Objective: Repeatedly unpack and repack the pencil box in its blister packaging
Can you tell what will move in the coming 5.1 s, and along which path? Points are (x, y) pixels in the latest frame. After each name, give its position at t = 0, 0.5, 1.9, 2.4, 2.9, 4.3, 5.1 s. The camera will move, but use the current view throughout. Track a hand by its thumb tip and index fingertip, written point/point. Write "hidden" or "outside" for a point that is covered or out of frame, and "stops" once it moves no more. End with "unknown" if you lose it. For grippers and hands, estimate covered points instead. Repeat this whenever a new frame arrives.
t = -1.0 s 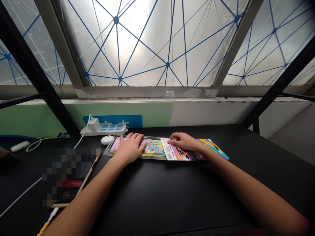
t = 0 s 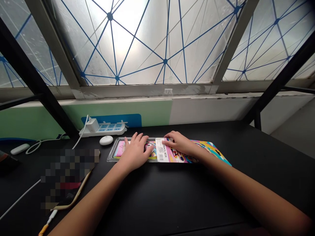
colorful printed backing card: (191, 151) (194, 152) (161, 152) (160, 145) (154, 158) (157, 142) (154, 145)
clear plastic blister tray: (139, 150) (151, 154) hidden (159, 134) (153, 145) hidden hidden
green cartoon pencil box: (140, 149) (151, 153) hidden hidden (154, 150) (157, 149) hidden
left hand: (153, 145)/(150, 139) (133, 124)/(140, 126) (143, 135)/(140, 140) (149, 138)/(141, 136) (157, 152)/(148, 140) (154, 152)/(155, 145) (146, 159)/(132, 143)
right hand: (162, 142)/(163, 140) (164, 144)/(166, 142) (170, 141)/(172, 140) (171, 138)/(177, 138) (172, 155)/(163, 148) (163, 150)/(162, 147) (157, 166)/(152, 145)

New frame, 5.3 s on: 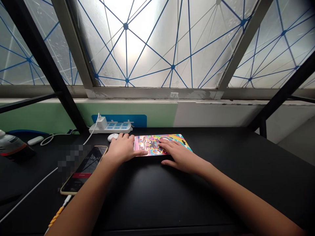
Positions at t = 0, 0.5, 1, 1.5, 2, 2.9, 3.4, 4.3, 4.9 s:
colorful printed backing card: (158, 144) (159, 144) (158, 144) (157, 145) (174, 144) (189, 145) (189, 144) (188, 145) (191, 144)
left hand: (146, 151)/(135, 140) (145, 144)/(133, 137) (153, 145)/(146, 131) (153, 144)/(147, 135) (153, 144)/(146, 134) unknown
right hand: (163, 163)/(157, 145) (162, 163)/(156, 144) (161, 164)/(156, 145) (161, 166)/(155, 144) (178, 152)/(175, 147) (173, 155)/(169, 144) (167, 157)/(163, 141) (168, 154)/(159, 142) (167, 157)/(161, 141)

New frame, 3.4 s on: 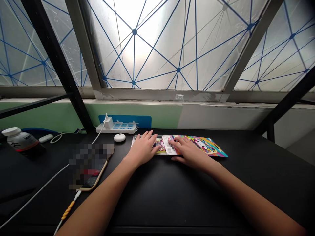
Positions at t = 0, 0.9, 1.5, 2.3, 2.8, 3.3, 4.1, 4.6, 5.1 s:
colorful printed backing card: (194, 146) (194, 147) (197, 146) (196, 145) (196, 146) (220, 149) (175, 170) (166, 163) (165, 164)
clear plastic blister tray: (157, 146) (155, 146) (153, 144) (152, 144) (151, 144) (153, 143) (156, 141) stops
green cartoon pencil box: (157, 145) (156, 144) (153, 144) (152, 143) (151, 143) (152, 142) (155, 140) stops
right hand: (172, 158)/(168, 142) (173, 155)/(164, 143) (172, 158)/(166, 143) (171, 155)/(165, 143) (174, 154)/(165, 143) (192, 143)/(178, 135) (138, 199)/(135, 176) (143, 178)/(141, 174) (145, 175)/(141, 171)

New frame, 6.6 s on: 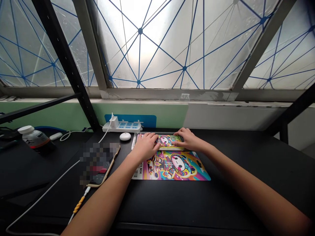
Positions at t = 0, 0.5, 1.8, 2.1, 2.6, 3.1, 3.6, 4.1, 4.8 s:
green cartoon pencil box: (163, 141) (163, 142) (168, 134) (176, 168) (171, 168) (172, 167) (176, 172) (176, 168) (174, 169)
left hand: (160, 143)/(159, 137) (160, 142)/(159, 135) (158, 138)/(153, 127) (158, 171)/(163, 163) (148, 180)/(148, 161) (147, 179)/(144, 152) (148, 184)/(142, 150) (152, 174)/(147, 161) (149, 169)/(146, 169)
right hand: (172, 144)/(173, 137) (171, 143)/(175, 138) (181, 140)/(180, 129) (205, 176)/(197, 166) (196, 186)/(191, 165) (200, 178)/(192, 164) (199, 145)/(196, 152) (205, 177)/(196, 160) (197, 162)/(200, 166)

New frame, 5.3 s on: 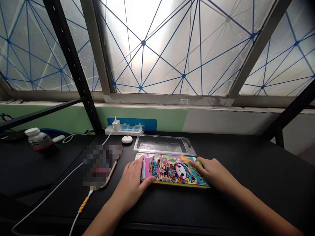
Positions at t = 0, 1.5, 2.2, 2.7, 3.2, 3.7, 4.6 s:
green cartoon pencil box: (174, 171) (170, 169) (170, 170) (171, 171) (171, 169) (171, 170) (167, 136)
left hand: (152, 175)/(146, 157) (154, 182)/(144, 151) unknown
right hand: (190, 161)/(199, 171) (164, 160)/(167, 161) (169, 171)/(172, 172) (205, 207)/(194, 164) (203, 177)/(195, 163) (200, 180)/(196, 162) (191, 146)/(188, 138)

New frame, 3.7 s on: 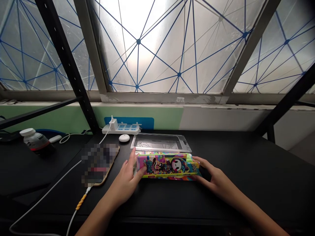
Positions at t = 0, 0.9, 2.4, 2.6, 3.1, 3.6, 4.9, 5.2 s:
colorful printed backing card: hidden (165, 166) (166, 167) (166, 167) (170, 171) (174, 178) (211, 158) (215, 157)
clear plastic blister tray: (160, 142) (160, 142) (164, 143) (164, 143) (159, 140) (158, 140) (156, 152) (156, 152)
green cartoon pencil box: (167, 166) (163, 134) (162, 143) (162, 143) (157, 140) (157, 140) (155, 152) (156, 152)
left hand: (143, 166)/(135, 147) (152, 137)/(143, 124) (160, 146)/(156, 136) (165, 144)/(160, 135) (159, 142)/(154, 135) (158, 142)/(154, 135) (165, 149)/(163, 143) (165, 149)/(163, 143)
right hand: (195, 175)/(192, 158) (186, 143)/(183, 136) (171, 168)/(167, 161) (166, 189)/(157, 165) (171, 165)/(169, 160) (171, 160)/(178, 160) (191, 146)/(193, 149) (195, 145)/(197, 147)

